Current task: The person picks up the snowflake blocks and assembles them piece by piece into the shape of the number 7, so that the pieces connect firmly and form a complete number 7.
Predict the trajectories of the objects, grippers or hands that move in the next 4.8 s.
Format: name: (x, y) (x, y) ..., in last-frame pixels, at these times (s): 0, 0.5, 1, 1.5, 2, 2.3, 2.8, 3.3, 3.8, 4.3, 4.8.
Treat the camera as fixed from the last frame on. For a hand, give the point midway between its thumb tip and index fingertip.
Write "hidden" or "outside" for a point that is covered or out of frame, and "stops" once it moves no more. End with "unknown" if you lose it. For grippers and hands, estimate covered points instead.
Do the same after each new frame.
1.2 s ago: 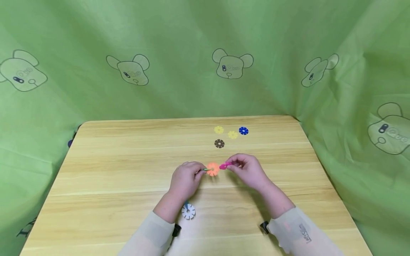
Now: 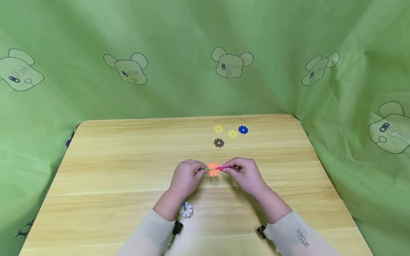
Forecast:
multicolored snowflake block chain: (209, 170) (210, 168) (173, 171) (171, 173) stops
pink snowflake block: (221, 169) (220, 167) (213, 168) (213, 170) (212, 171) (212, 171) (213, 170) (212, 170) stops
brown snowflake block: (218, 142) (218, 142) (218, 142) (218, 142) (218, 142) (218, 142) (218, 142) (221, 146) (221, 151) (222, 159) (222, 166)
right hand: (233, 168) (232, 167) (230, 162) (236, 138) (234, 140) (231, 140) (229, 141) (232, 145) (232, 148) (235, 155) (234, 161)

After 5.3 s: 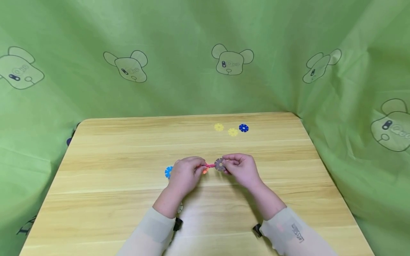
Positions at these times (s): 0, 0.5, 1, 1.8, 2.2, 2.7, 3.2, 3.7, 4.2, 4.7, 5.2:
right hand: (233, 160) (232, 160) (231, 161) (234, 155) (249, 140) (254, 132) (255, 130) (255, 127) (254, 128) (257, 130) (255, 133)

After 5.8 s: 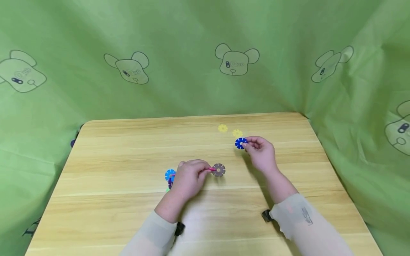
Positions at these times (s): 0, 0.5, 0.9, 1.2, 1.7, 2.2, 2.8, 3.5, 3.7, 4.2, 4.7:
multicolored snowflake block chain: (170, 176) (168, 173) (168, 173) (168, 173) (168, 173) (167, 170) (172, 166) (169, 169) stops
dark blue snowflake block: (241, 143) (232, 156) (228, 164) (226, 164) (226, 166) (225, 165) (223, 167) (219, 169) (219, 170) (216, 170) (215, 170)
left hand: (221, 169) (219, 165) (219, 165) (220, 165) (221, 165) (222, 164) (230, 165) (226, 168) (225, 168) (223, 168) (222, 168)
right hand: (253, 142) (246, 155) (241, 162) (240, 163) (239, 165) (238, 164) (234, 167) (256, 132) (255, 130) (251, 131) (248, 132)

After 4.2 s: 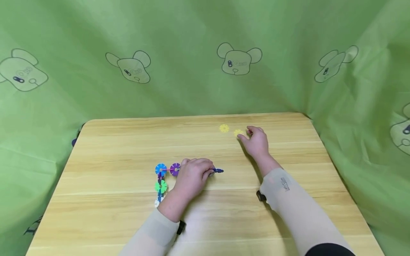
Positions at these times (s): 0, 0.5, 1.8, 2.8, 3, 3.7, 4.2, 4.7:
yellow snowflake block: (239, 133) (239, 132) (239, 143) (229, 166) (227, 167) (226, 168) stops
right hand: (253, 131) (250, 132) (250, 140) (240, 162) (238, 163) (237, 164) (236, 165) (237, 161)

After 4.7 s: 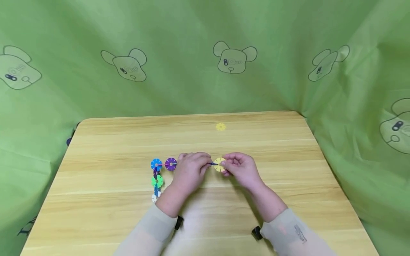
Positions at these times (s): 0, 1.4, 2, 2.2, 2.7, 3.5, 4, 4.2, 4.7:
multicolored snowflake block chain: (164, 165) (161, 168) (159, 168) stops
yellow snowflake block: (220, 127) (220, 127) (220, 126) (221, 126) (224, 129) (225, 135) (225, 152) (225, 155) (224, 160)
right hand: (233, 159) (235, 126) (231, 125) (232, 126) (236, 129) (239, 135) (240, 152) (240, 156) (238, 161)

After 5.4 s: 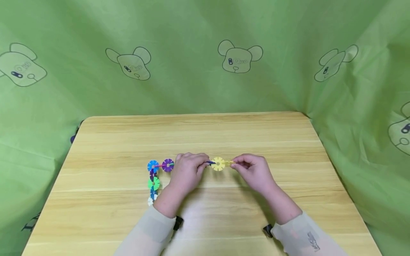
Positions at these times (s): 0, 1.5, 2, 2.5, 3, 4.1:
multicolored snowflake block chain: (161, 166) (171, 157) (180, 146) (184, 140) (187, 138) (205, 153)
pink snowflake block: hidden hidden (203, 158) (208, 153) (209, 155) (216, 178)
brown snowflake block: hidden hidden (211, 162) (215, 157) (216, 160) (219, 186)
dark blue snowflake block: (211, 163) (215, 170) (219, 165) (224, 161) (222, 166) (222, 193)
yellow snowflake block: (218, 164) (220, 173) (227, 170) (230, 166) (227, 172) (222, 208)
yellow snowflake block: (228, 163) (226, 175) (233, 173) (237, 171) (237, 176) (230, 217)
left hand: (220, 161) (223, 167) (198, 152) (167, 155) (166, 151) (185, 149)
right hand: (241, 164) (234, 174) (240, 171) (244, 169) (242, 173) (235, 197)

